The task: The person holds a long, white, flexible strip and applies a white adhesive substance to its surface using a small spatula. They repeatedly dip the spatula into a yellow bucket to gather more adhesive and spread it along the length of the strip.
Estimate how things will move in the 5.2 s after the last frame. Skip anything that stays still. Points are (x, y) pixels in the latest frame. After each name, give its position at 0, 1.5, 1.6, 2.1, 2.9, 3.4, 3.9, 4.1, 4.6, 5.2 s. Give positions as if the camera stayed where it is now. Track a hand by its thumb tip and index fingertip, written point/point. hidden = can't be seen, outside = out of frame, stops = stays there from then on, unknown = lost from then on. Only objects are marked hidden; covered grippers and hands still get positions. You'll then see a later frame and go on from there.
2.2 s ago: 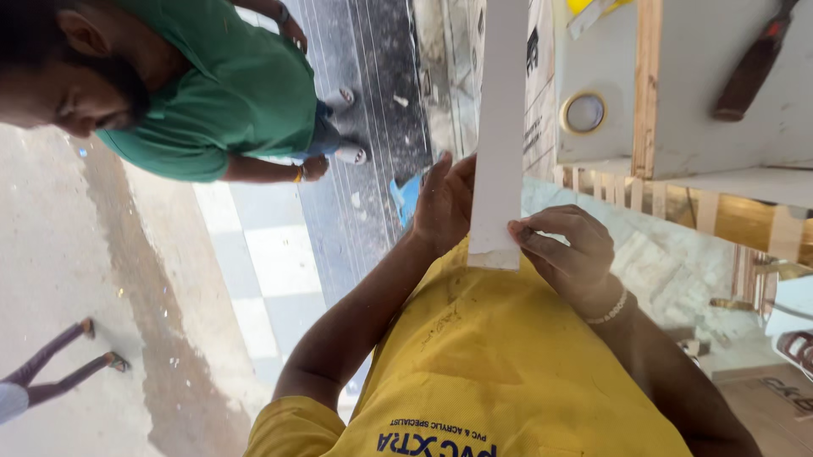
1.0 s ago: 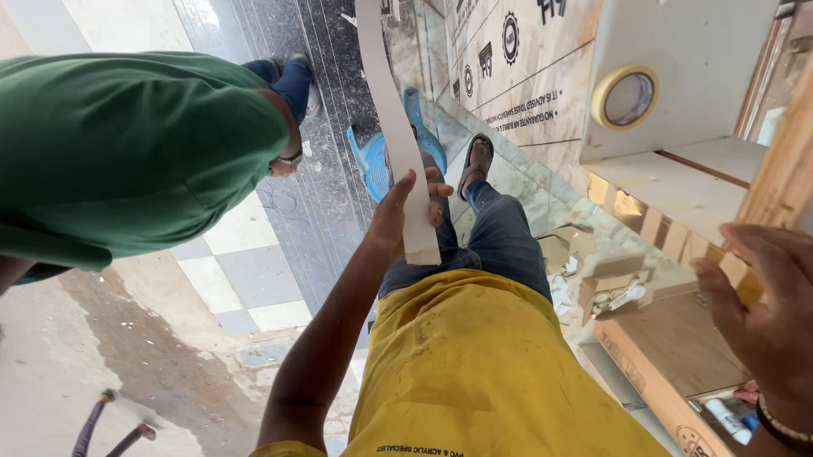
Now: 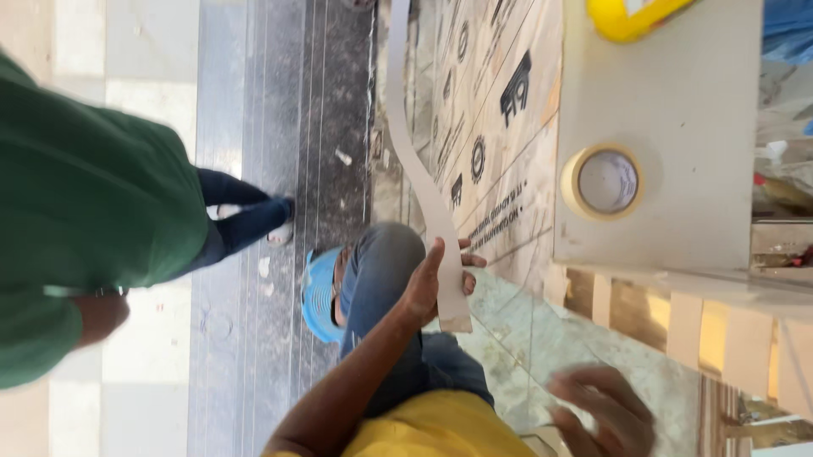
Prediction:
long flexible gold laminate strip: (413, 165) (457, 298) (476, 296) (527, 380) (490, 380) (522, 399) (538, 407) (511, 400) (433, 328) (391, 290)
white backing paper strip: hidden hidden hidden hidden hidden hidden (615, 432) (596, 433) outside (519, 430)
left hand: (436, 237)/(470, 241) (474, 318)/(499, 296) (494, 319)/(519, 296) (549, 396)/(553, 366) (509, 387)/(520, 364) (545, 398)/(539, 372) (573, 434)/(573, 396) (551, 442)/(560, 402) outside/(520, 434) (484, 437)/(498, 403)
right hand: (539, 388)/(545, 359) (536, 395)/(539, 385) (560, 393)/(564, 388) (625, 447)/(626, 440) (597, 448)/(585, 444) (632, 433)/(632, 427) (630, 416)/(631, 417) (613, 415)/(615, 419) (552, 449)/(553, 433) (517, 394)/(517, 384)

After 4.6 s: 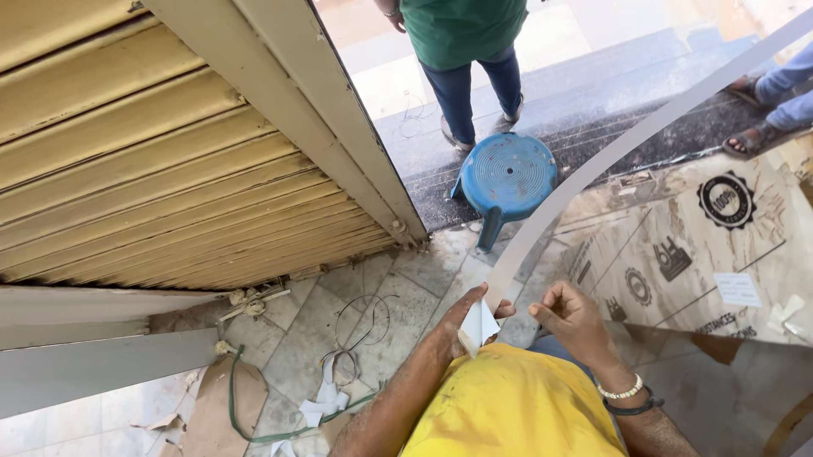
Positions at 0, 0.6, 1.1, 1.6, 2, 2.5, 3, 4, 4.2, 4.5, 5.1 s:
long flexible gold laminate strip: (622, 146) (642, 101) (624, 107) (649, 95) (633, 112) (652, 183) (647, 239) (590, 257) (575, 266) (530, 295) (535, 280)
white backing paper strip: (485, 325) (515, 294) (508, 285) (492, 292) (482, 314) (527, 330) (668, 301) (513, 315) (502, 296) (488, 301) (485, 282)
left hand: (481, 286)/(505, 305) (505, 255)/(529, 272) (499, 248)/(521, 266) (488, 253)/(510, 273) (488, 286)/(505, 304) (491, 309)/(511, 322) (504, 365)/(532, 370) (405, 394)/(453, 402) (384, 382)/(422, 377) (501, 369)/(462, 338) (506, 357)/(470, 316)
right hand: (534, 306)/(545, 307) (567, 265)/(568, 269) (533, 267)/(539, 265) (524, 277)/(524, 237) (477, 324)/(491, 325) (541, 322)/(543, 330) (789, 306)/(773, 307) (504, 328)/(507, 327) (494, 309)/(489, 309) (488, 315)/(478, 319) (495, 322)/(488, 311)

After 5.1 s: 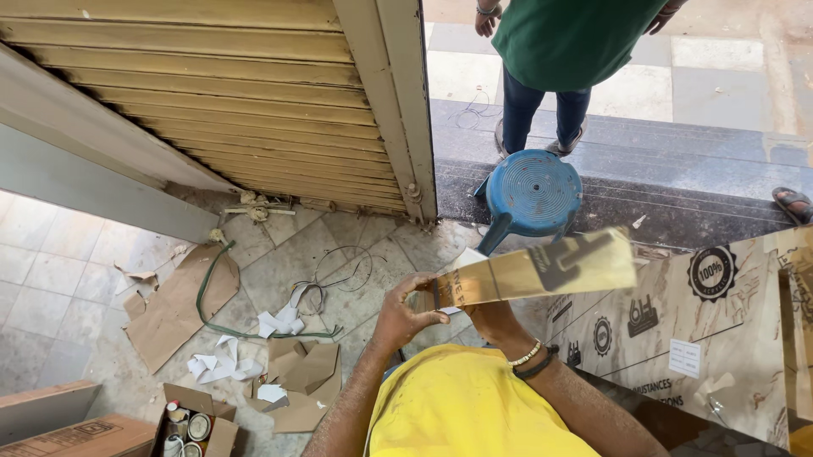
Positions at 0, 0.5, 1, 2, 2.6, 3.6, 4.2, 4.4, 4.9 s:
long flexible gold laminate strip: (508, 275) (355, 257) (277, 262) (281, 246) (271, 259) (317, 295) (304, 288) (301, 281) (280, 256)
white backing paper strip: (465, 261) (462, 275) (520, 297) (434, 301) (435, 320) (474, 304) (544, 304) (492, 303) (411, 342)
left hand: (450, 324)/(436, 278) (399, 291)/(391, 260) (261, 290)/(285, 243) (291, 266)/(325, 238) (279, 285)/(318, 241) (374, 288)/(378, 278) (333, 288)/(358, 272) (359, 297)/(385, 281) (347, 297)/(382, 281)
right hand: (457, 300)/(456, 288) (498, 269)/(488, 265) (589, 300)/(584, 298) (484, 298)/(486, 285) (448, 293)/(453, 304) (482, 288)/(480, 297) (565, 292)/(563, 295) (492, 296)/(499, 278) (443, 335)/(445, 318)

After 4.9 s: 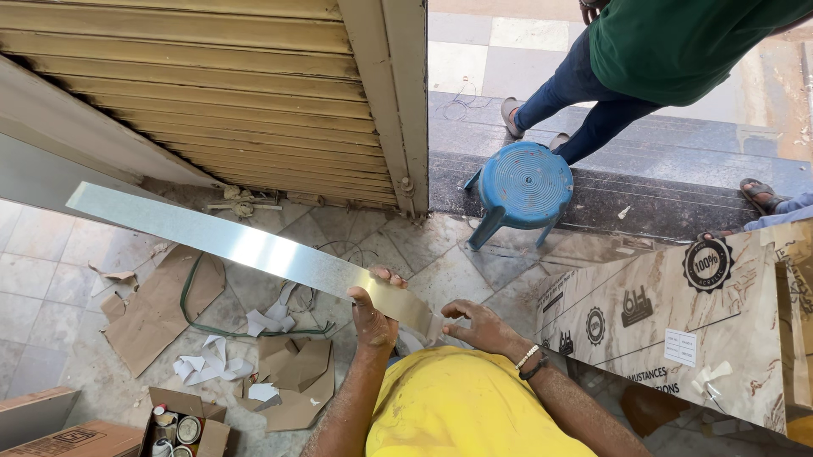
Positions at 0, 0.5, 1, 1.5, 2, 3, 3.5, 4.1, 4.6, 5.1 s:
long flexible gold laminate strip: (280, 256) (300, 266) (303, 272) (341, 265) (347, 292) (331, 291) (349, 294) (356, 286) (369, 282) (362, 269)
white backing paper strip: (417, 340) (425, 327) (448, 328) (435, 322) (541, 294) (428, 309) (436, 333) (439, 321) (447, 332) (448, 307)
left hand: (351, 297)/(384, 279) (325, 290)/(366, 268) (315, 288)/(357, 266) (381, 293)/(401, 279) (291, 288)/(312, 273) (266, 289)/(301, 265) (300, 286)/(333, 268) (300, 273)/(336, 258) (319, 267)/(354, 253) (386, 284)/(405, 249)
right hand: (444, 331)/(444, 314) (441, 322)/(442, 298) (441, 307)/(450, 317) (441, 308)/(445, 317) (595, 269)/(589, 279) (430, 326)/(437, 292) (436, 331)/(439, 308) (457, 314)/(460, 318) (458, 313)/(464, 326) (465, 290)/(456, 301)

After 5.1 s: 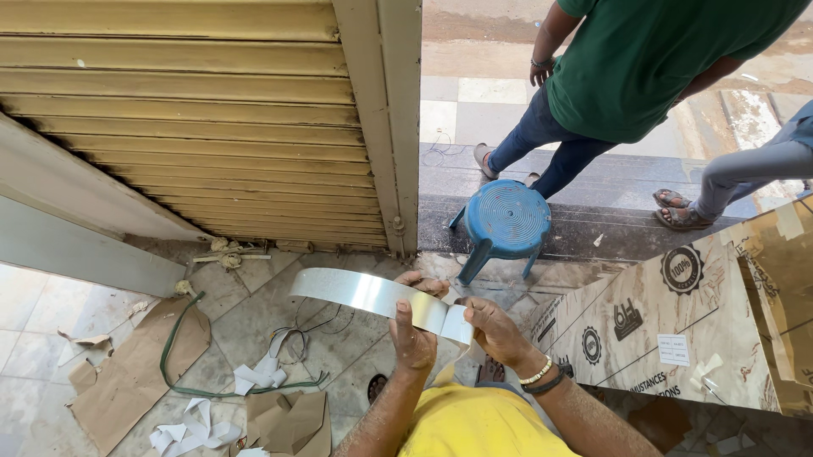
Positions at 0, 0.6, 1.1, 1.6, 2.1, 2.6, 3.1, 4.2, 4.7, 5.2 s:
long flexible gold laminate strip: (375, 293) (369, 310) (365, 310) (364, 308) (377, 308) (330, 299) (288, 309) (334, 314) (316, 309) (306, 301)
white backing paper strip: (456, 329) (531, 334) (514, 358) (455, 360) (487, 363) (552, 325) (584, 377) (548, 353) (513, 273) (478, 360)
left hand: (400, 304)/(413, 273) (324, 298)/(333, 277) (321, 301)/(335, 278) (319, 297)/(333, 275) (279, 293)/(311, 271) (213, 283)/(234, 266) (137, 287)/(173, 274) (264, 287)/(276, 268) (289, 289)/(302, 270) (274, 299)/(296, 281)
right hand: (471, 310)/(463, 323) (573, 311)/(565, 315) (524, 322)/(514, 328) (465, 336)/(473, 340) (481, 333)/(482, 345) (578, 320)/(569, 327) (626, 375)/(620, 381) (566, 336)/(558, 338) (554, 257)/(553, 253) (489, 348)/(487, 349)

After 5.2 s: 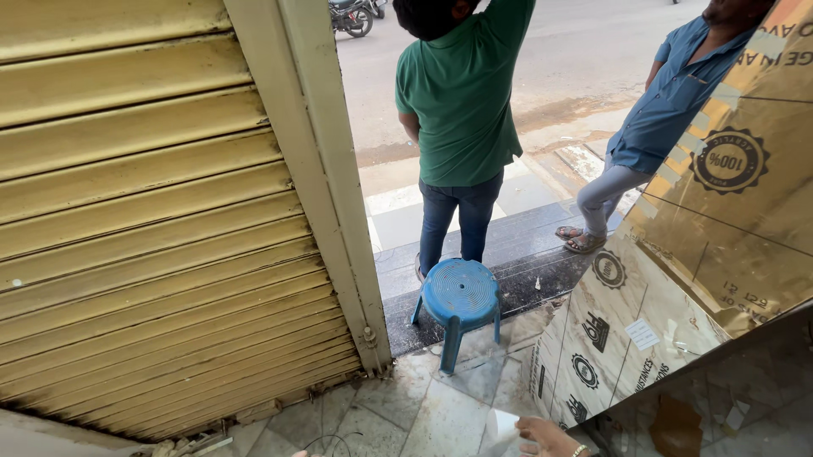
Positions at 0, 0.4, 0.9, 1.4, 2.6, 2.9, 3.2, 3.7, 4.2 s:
long flexible gold laminate strip: (317, 442) (305, 440) (328, 414) (408, 352) (489, 447) (560, 440) outside outside outside
white backing paper strip: (503, 429) (525, 395) (567, 395) (642, 438) outside outside outside outside outside
left hand: (281, 456)/(301, 423) (350, 418)/(353, 391) (395, 411)/(381, 393) (498, 418)/(481, 391) outside outside outside outside outside
right hand: (505, 413)/(504, 418) (535, 375)/(528, 380) (562, 370)/(552, 378) (620, 381)/(599, 386) outside outside outside outside/(539, 448) outside

